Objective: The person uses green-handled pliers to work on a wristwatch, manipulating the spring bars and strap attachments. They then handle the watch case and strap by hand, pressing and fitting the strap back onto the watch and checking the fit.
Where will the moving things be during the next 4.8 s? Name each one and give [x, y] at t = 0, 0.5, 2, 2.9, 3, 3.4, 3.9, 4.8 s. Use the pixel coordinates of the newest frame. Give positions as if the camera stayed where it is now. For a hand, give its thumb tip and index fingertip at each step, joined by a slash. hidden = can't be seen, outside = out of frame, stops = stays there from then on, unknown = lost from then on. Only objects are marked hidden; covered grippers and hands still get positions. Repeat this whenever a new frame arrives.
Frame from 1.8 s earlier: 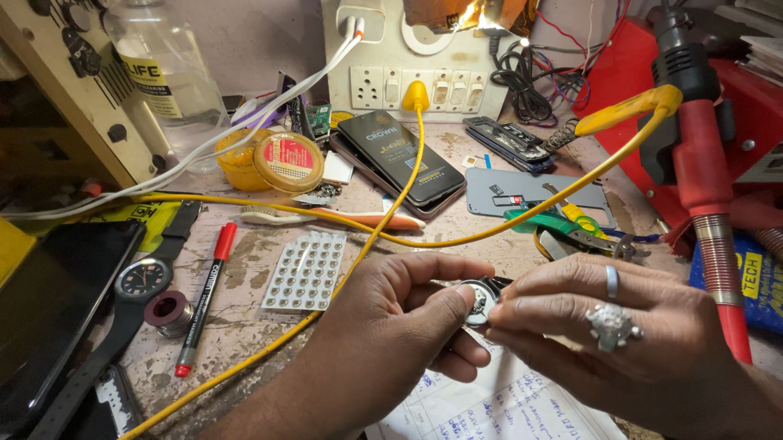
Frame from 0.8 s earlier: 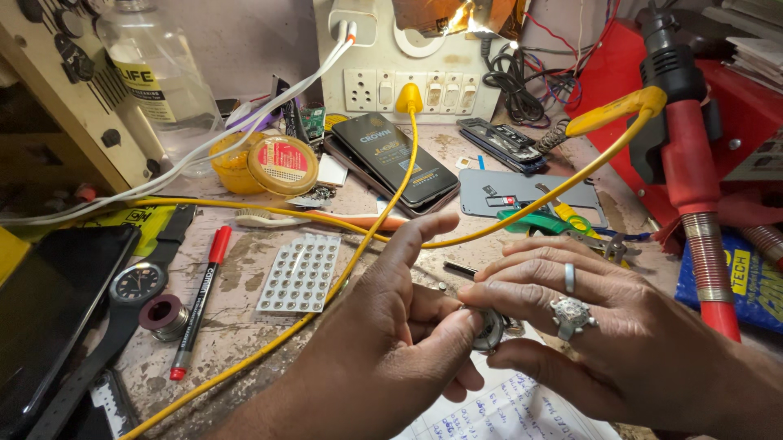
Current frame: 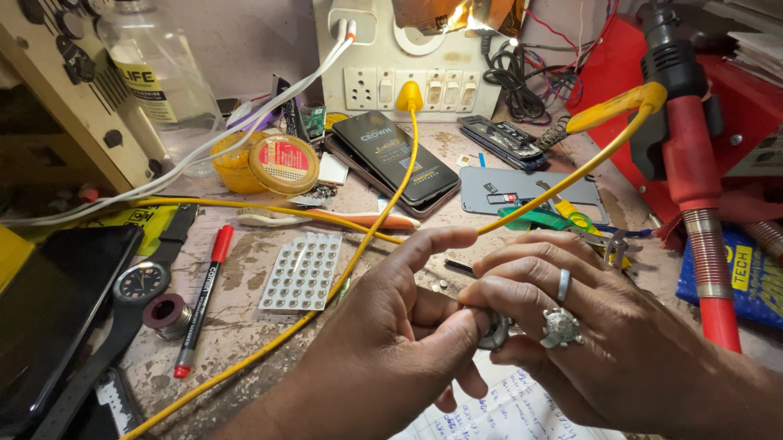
small wristwatch with black and tan strap: [492, 330] [491, 325] [495, 331] [483, 321] [481, 318] [442, 266] [460, 277] [501, 330]
left hand: [477, 326]/[477, 246] [474, 323]/[463, 232] [481, 333]/[479, 232] [477, 319]/[493, 281] [472, 316]/[490, 285] [431, 261]/[451, 239] [438, 263]/[469, 246] [483, 319]/[503, 312]
right hand: [485, 362]/[469, 291] [505, 376]/[480, 291] [497, 368]/[482, 306] [527, 282]/[506, 247] [526, 263]/[510, 238] [505, 295]/[498, 273] [496, 338]/[494, 310] [525, 329]/[504, 314]

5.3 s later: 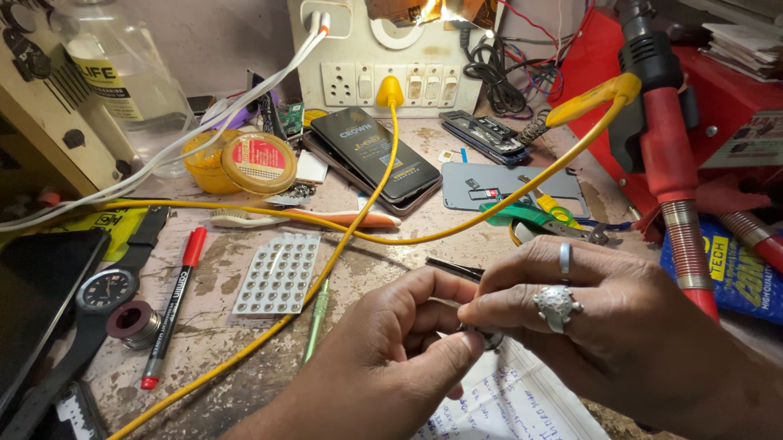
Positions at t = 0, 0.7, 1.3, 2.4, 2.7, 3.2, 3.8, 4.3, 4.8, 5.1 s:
small wristwatch with black and tan strap: [486, 336] [474, 316] [458, 277] [468, 290] [468, 296] [459, 262] [472, 297] [482, 267] [477, 270] [478, 273]
left hand: [474, 344]/[485, 313] [461, 333]/[460, 270] [451, 299]/[463, 235] [502, 340]/[447, 255] [495, 339]/[447, 272] [453, 292]/[465, 239] [437, 286]/[487, 303] [455, 311]/[469, 264] [461, 305]/[473, 283] [464, 305]/[476, 285]
right hand: [494, 333]/[472, 320] [498, 318]/[481, 298] [506, 282]/[501, 239] [517, 301]/[509, 281] [508, 303]/[506, 286] [506, 287]/[498, 233] [503, 298]/[480, 265] [518, 271]/[503, 250] [514, 292]/[507, 250] [514, 297]/[511, 250]

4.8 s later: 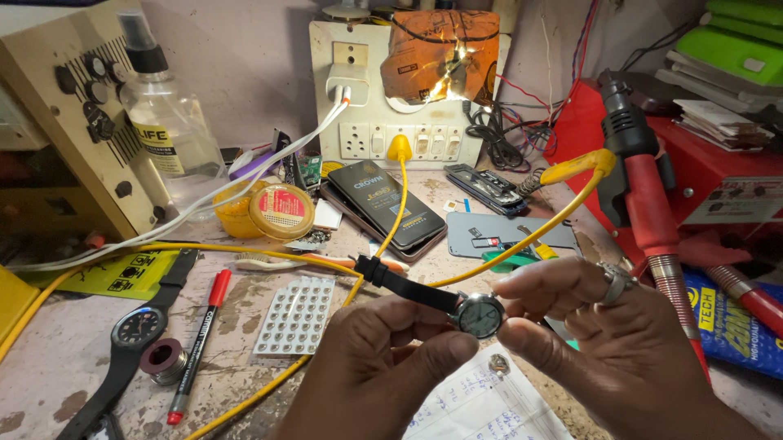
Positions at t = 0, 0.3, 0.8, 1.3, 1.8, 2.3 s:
left hand: [466, 349]/[476, 329] [469, 349]/[480, 330] [468, 344]/[482, 321] [456, 335]/[469, 317] [456, 339]/[469, 323] [449, 323]/[464, 303]
right hand: [514, 338]/[507, 298] [515, 342]/[511, 298] [513, 344]/[510, 298] [501, 339]/[500, 293] [501, 340]/[499, 297] [493, 343]/[497, 296]

